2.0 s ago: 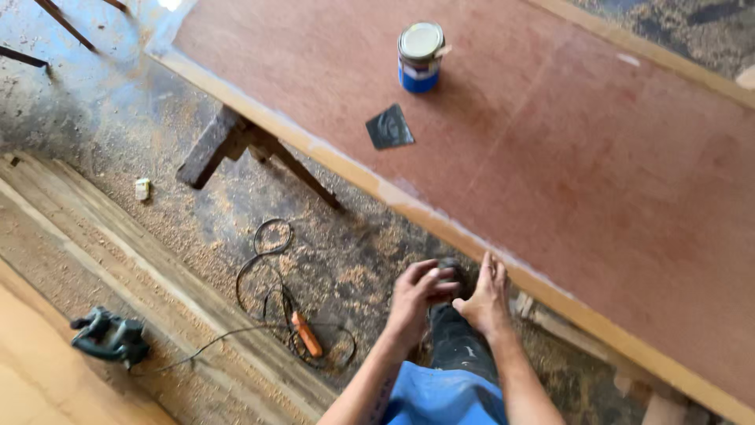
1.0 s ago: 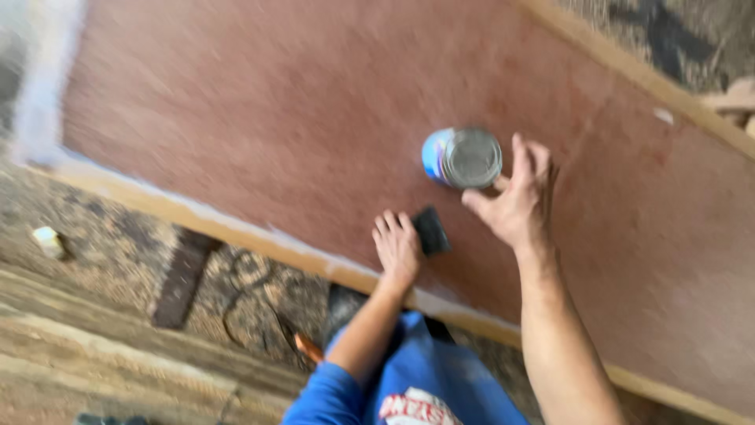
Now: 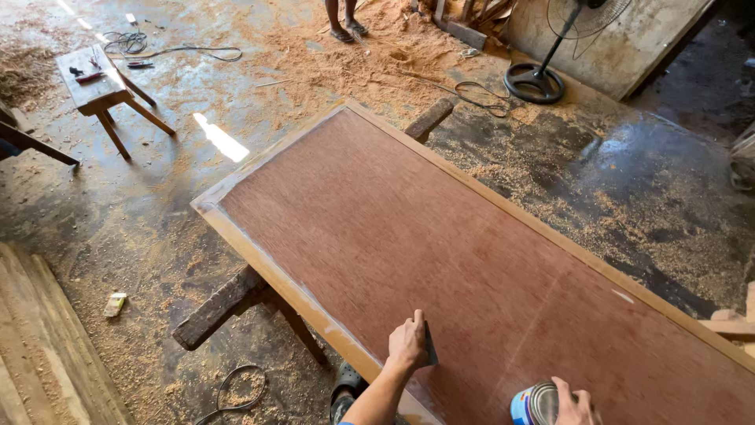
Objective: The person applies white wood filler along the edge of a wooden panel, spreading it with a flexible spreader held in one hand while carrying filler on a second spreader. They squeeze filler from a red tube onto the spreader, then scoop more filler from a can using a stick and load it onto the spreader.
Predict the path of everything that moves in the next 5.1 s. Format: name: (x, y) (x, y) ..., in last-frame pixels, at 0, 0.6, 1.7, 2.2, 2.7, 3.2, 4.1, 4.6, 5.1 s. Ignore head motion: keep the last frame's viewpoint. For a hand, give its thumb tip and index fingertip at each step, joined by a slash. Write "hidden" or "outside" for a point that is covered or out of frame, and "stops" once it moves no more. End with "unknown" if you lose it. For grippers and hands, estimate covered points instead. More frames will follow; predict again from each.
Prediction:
blue filler can: (531, 406) outside outside stops
round metal can lid: (546, 404) outside outside outside stops
flat wooden stick: (471, 277) (471, 277) (471, 277) (471, 277) outside outside outside outside outside
dark flexible spreader: (428, 345) (454, 375) (448, 391) (470, 359) (507, 387) (578, 423) (578, 424) (539, 385) (505, 377)
left hand: (424, 344)/(419, 319) (456, 366)/(456, 355) (425, 395)/(436, 373) (458, 372)/(464, 364) (510, 391)/(510, 386) outside/(576, 424) outside (534, 386)/(540, 388) (483, 383)/(485, 374)
right hand: (546, 402)/(552, 362) outside/(516, 399) outside outside outside outside outside outside outside

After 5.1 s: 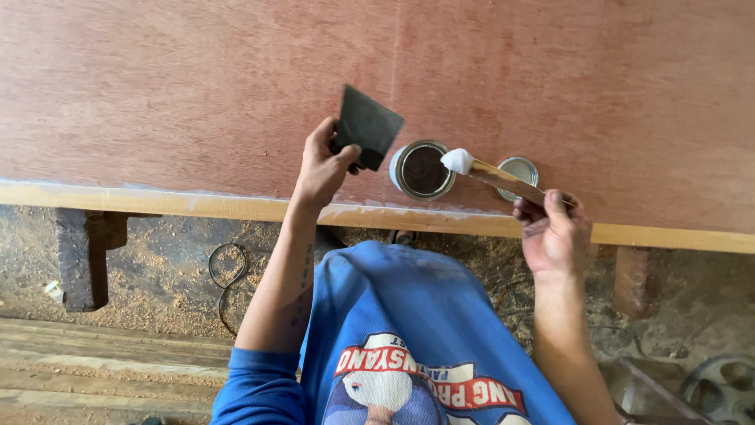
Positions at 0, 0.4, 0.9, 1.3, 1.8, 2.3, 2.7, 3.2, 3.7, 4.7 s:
flat wooden stick: (508, 181) (478, 177) (451, 198) (451, 195) (444, 195) (450, 182) (475, 195) (444, 170) (435, 179) (460, 186)
dark flexible spreader: (367, 126) (405, 155) (399, 163) (404, 170) (405, 171) (375, 177) (387, 170) (380, 130) (407, 123) (371, 124)
left hand: (357, 146)/(355, 134) (386, 148)/(386, 153) (381, 158)/(384, 152) (382, 160)/(396, 142) (381, 159)/(406, 138) (350, 158)/(373, 138) (361, 155)/(380, 138) (358, 138)/(365, 121) (392, 135)/(394, 128) (350, 133)/(358, 117)
right hand: (555, 192)/(549, 193) (537, 186)/(530, 185) (490, 232)/(486, 219) (478, 227)/(472, 205) (473, 223)/(461, 202) (477, 209)/(464, 189) (480, 220)/(493, 204) (459, 181)/(459, 181) (449, 181)/(448, 185) (485, 197)/(482, 190)

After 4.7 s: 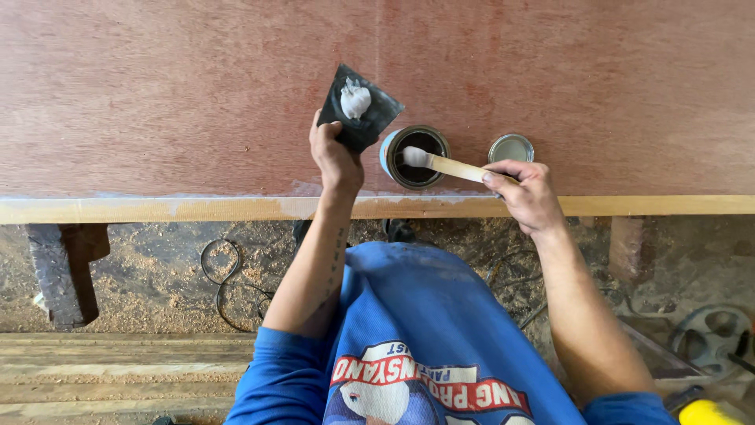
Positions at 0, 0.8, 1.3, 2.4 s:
flat wooden stick: (458, 169) (493, 175) (492, 169) (468, 160)
dark flexible spreader: (357, 109) (396, 158) (425, 158) (396, 156)
left hand: (335, 121)/(342, 103) (365, 142)/(383, 133) (384, 139)/(411, 124) (351, 133)/(382, 110)
right hand: (485, 178)/(480, 171) (550, 188)/(536, 182) (528, 194)/(525, 181) (503, 197)/(502, 169)

